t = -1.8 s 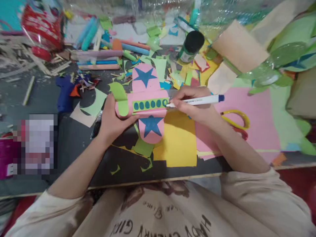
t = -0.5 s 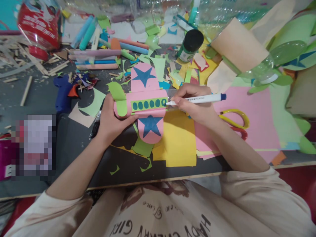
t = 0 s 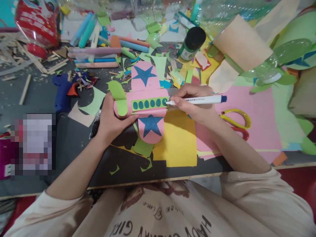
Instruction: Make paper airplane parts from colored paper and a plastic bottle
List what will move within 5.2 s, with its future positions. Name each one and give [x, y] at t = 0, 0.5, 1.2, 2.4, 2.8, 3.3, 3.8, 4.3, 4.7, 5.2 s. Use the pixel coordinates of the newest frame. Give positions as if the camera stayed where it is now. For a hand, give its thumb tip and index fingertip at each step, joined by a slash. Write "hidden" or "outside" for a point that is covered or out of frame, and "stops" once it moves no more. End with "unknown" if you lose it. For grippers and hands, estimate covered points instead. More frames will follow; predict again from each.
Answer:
white marker with blue end: [197, 101] [198, 99] [200, 98] [267, 71] [238, 79] [194, 94] [186, 99] [180, 101] [188, 98] [202, 98]
pink paper and bottle airplane: [150, 104] [150, 104] [150, 104] [157, 101] [175, 95] stops
left hand: [139, 116]/[122, 94] [139, 117]/[123, 94] [139, 117]/[122, 93] [141, 116]/[128, 92] [156, 110]/[147, 83] [153, 112]/[155, 91] [156, 110]/[153, 89] stops
right hand: [172, 100]/[179, 108] [171, 97]/[177, 104] [172, 96]/[178, 103] [232, 52]/[228, 69] [196, 79]/[197, 78] [161, 101]/[167, 102] [158, 102]/[166, 103] [154, 106]/[162, 105] [159, 99]/[171, 105] [172, 92]/[180, 101]

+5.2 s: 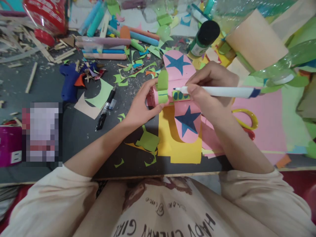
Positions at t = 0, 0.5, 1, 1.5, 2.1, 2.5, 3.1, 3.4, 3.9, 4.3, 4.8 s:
white marker with blue end: [217, 92] [200, 106] [192, 112] [187, 115] [193, 106] [195, 105] [198, 103] [197, 101] [198, 100] [197, 101] [195, 106]
blue hot glue gun: [70, 79] [70, 79] [70, 79] [70, 79] [70, 79] [70, 79] [70, 79] [70, 74] [80, 74] [78, 79] [78, 79]
left hand: [164, 107]/[161, 82] [165, 107]/[161, 82] [164, 107]/[162, 81] [163, 106]/[162, 82] [156, 110]/[152, 80] [30, 122]/[16, 100] [157, 103]/[148, 66] [96, 81]/[73, 67] [94, 89]/[78, 63] [156, 109]/[151, 68] [158, 111]/[158, 87]
right hand: [185, 85]/[192, 95] [174, 100]/[177, 104] [172, 104]/[175, 111] [167, 108]/[169, 114] [177, 100]/[173, 93] [178, 97]/[174, 93] [181, 95]/[178, 91] [181, 94]/[177, 90] [180, 94]/[178, 90] [180, 94]/[176, 89] [172, 101]/[172, 103]

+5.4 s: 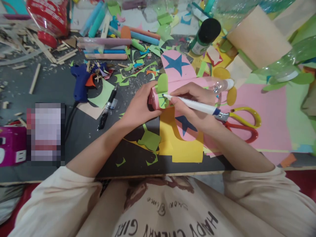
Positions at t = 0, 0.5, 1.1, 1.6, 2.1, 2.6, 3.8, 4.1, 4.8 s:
white marker with blue end: [192, 104] [192, 109] [193, 101] [195, 103] [202, 104] [189, 105] [191, 109] [199, 100] [196, 101]
right hand: [170, 101]/[169, 103] [168, 105]/[169, 111] [171, 98]/[172, 101] [171, 99]/[176, 105] [174, 100]/[183, 109] [168, 104]/[167, 104] [168, 106]/[169, 111] [174, 95]/[175, 100] [171, 96]/[173, 100]

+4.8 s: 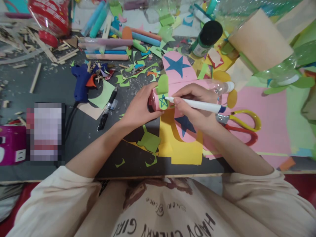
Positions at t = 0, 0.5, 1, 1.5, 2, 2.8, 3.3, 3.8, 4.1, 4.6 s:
right hand: [172, 99]/[174, 102] [171, 100]/[173, 103] [168, 104]/[169, 104] [167, 104]/[167, 104] [168, 103]/[168, 104] [170, 101]/[171, 104] [171, 101]/[172, 106] [172, 102]/[173, 107] [173, 101]/[174, 106] [172, 101]/[176, 106]

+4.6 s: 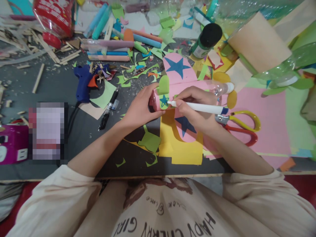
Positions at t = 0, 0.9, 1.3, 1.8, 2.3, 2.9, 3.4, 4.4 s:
white marker with blue end: [199, 107] [200, 106] [200, 106] [191, 114] [191, 114] [194, 112] [196, 111] [197, 110]
right hand: [173, 101]/[176, 106] [176, 97]/[179, 105] [176, 100]/[178, 106] [170, 109]/[170, 114] [171, 107]/[171, 113] [171, 107]/[172, 113] [175, 105]/[176, 111] [176, 104]/[177, 112]

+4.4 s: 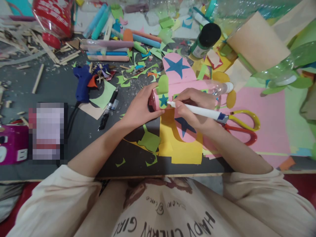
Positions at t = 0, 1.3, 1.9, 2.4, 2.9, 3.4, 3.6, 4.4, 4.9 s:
white marker with blue end: [197, 110] [190, 112] [214, 92] [208, 107] [224, 98] [220, 99] [212, 101] [201, 100] [196, 101]
pink paper and bottle airplane: [185, 92] [185, 92] [157, 68] [172, 75] [170, 76] [160, 86] [157, 98] [153, 105] [151, 105]
left hand: [166, 111]/[162, 87] [161, 111]/[161, 87] [156, 100]/[132, 73] [168, 119]/[171, 95] [164, 117]/[170, 106] [131, 95]/[132, 86] [129, 99]/[140, 87] [164, 124]/[180, 113] [165, 122]/[175, 117]
right hand: [175, 103]/[176, 112] [170, 108]/[169, 112] [197, 82]/[191, 72] [188, 109]/[203, 87] [200, 99]/[222, 79] [198, 101]/[205, 81] [193, 110]/[195, 87] [182, 112]/[187, 86] [178, 102]/[182, 85]

